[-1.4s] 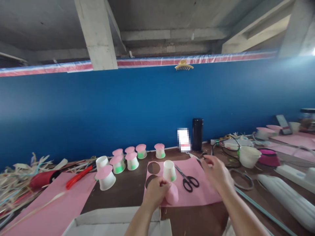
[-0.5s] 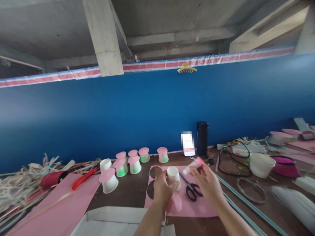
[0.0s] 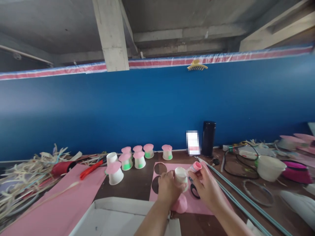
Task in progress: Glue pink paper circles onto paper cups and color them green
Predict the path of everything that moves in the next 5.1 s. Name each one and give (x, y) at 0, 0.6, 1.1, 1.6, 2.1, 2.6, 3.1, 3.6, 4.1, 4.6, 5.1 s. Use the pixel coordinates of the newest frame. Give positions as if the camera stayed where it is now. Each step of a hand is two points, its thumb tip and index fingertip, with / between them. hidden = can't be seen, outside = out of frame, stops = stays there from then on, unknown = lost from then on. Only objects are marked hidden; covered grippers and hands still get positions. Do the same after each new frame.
clear glue bottle with pink end: (194, 168) (182, 167) (181, 164) (179, 163) (184, 162) (188, 160) (189, 160) (189, 161) (184, 165) (183, 164) (190, 161)
right hand: (191, 173)/(192, 170) (181, 173)/(181, 169) (180, 168)/(180, 167) (180, 167)/(178, 164) (184, 164)/(183, 161) (187, 164)/(187, 161) (188, 162)/(187, 159) (188, 165)/(186, 159) (184, 169)/(182, 166) (183, 167)/(183, 165) (189, 164)/(188, 162)

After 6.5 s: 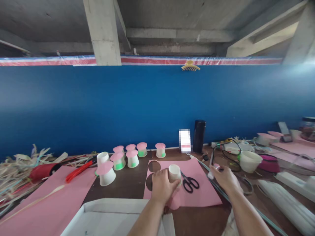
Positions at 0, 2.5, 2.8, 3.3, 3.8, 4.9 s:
white paper cup with green patch: (175, 175) (170, 170) (176, 176) (177, 177) (177, 180) (177, 184)
pink paper circle: (174, 201) hidden (193, 169) (187, 170) (183, 170) (176, 172)
left hand: (178, 179)/(171, 176) (173, 174)/(166, 171) (179, 182)/(171, 175) (185, 186)/(172, 166) (183, 175)/(185, 174) (168, 168)/(169, 173)
right hand: (211, 164)/(214, 167) (181, 196)/(181, 189) (189, 172)/(187, 170) (184, 171)/(187, 175) (184, 172)/(185, 174) (182, 165)/(180, 165)

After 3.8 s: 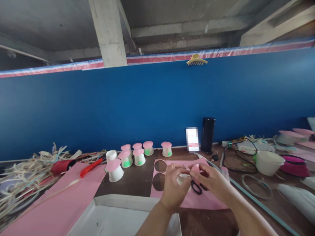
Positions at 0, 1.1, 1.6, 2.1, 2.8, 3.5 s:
pink paper circle: (190, 170) (183, 171) stops
left hand: (190, 175)/(191, 174) (174, 167)/(175, 172) (174, 169)/(175, 174) (176, 169)/(175, 175) (176, 168)/(176, 175) (184, 174)/(174, 170)
right hand: (191, 172)/(192, 174) (189, 164)/(187, 164) unknown

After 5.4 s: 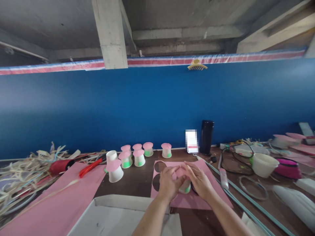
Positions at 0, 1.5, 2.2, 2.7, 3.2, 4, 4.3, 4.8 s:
left hand: (184, 175)/(180, 166) (185, 176)/(179, 165) (186, 176)/(179, 164) (186, 176)/(179, 165) (175, 167)/(172, 161) (182, 174)/(174, 162) (185, 176)/(175, 162) (184, 175)/(177, 163)
right hand: (187, 166)/(182, 164) (185, 181)/(185, 166) (188, 187)/(191, 163) (184, 197)/(187, 169) (198, 166)/(199, 153) (187, 174)/(188, 162) (187, 166)/(184, 156) (185, 166)/(182, 156)

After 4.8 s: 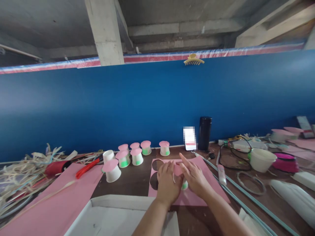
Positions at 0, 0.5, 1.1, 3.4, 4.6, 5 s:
white paper cup with green patch: (184, 184) (184, 183) (183, 184) hidden (129, 168) (129, 168)
pink paper circle: (178, 170) (181, 170) (179, 169) hidden (128, 162) (128, 161)
right hand: (182, 164)/(180, 154) (189, 163)/(186, 153) (182, 170)/(181, 162) (190, 164)/(188, 164) stops

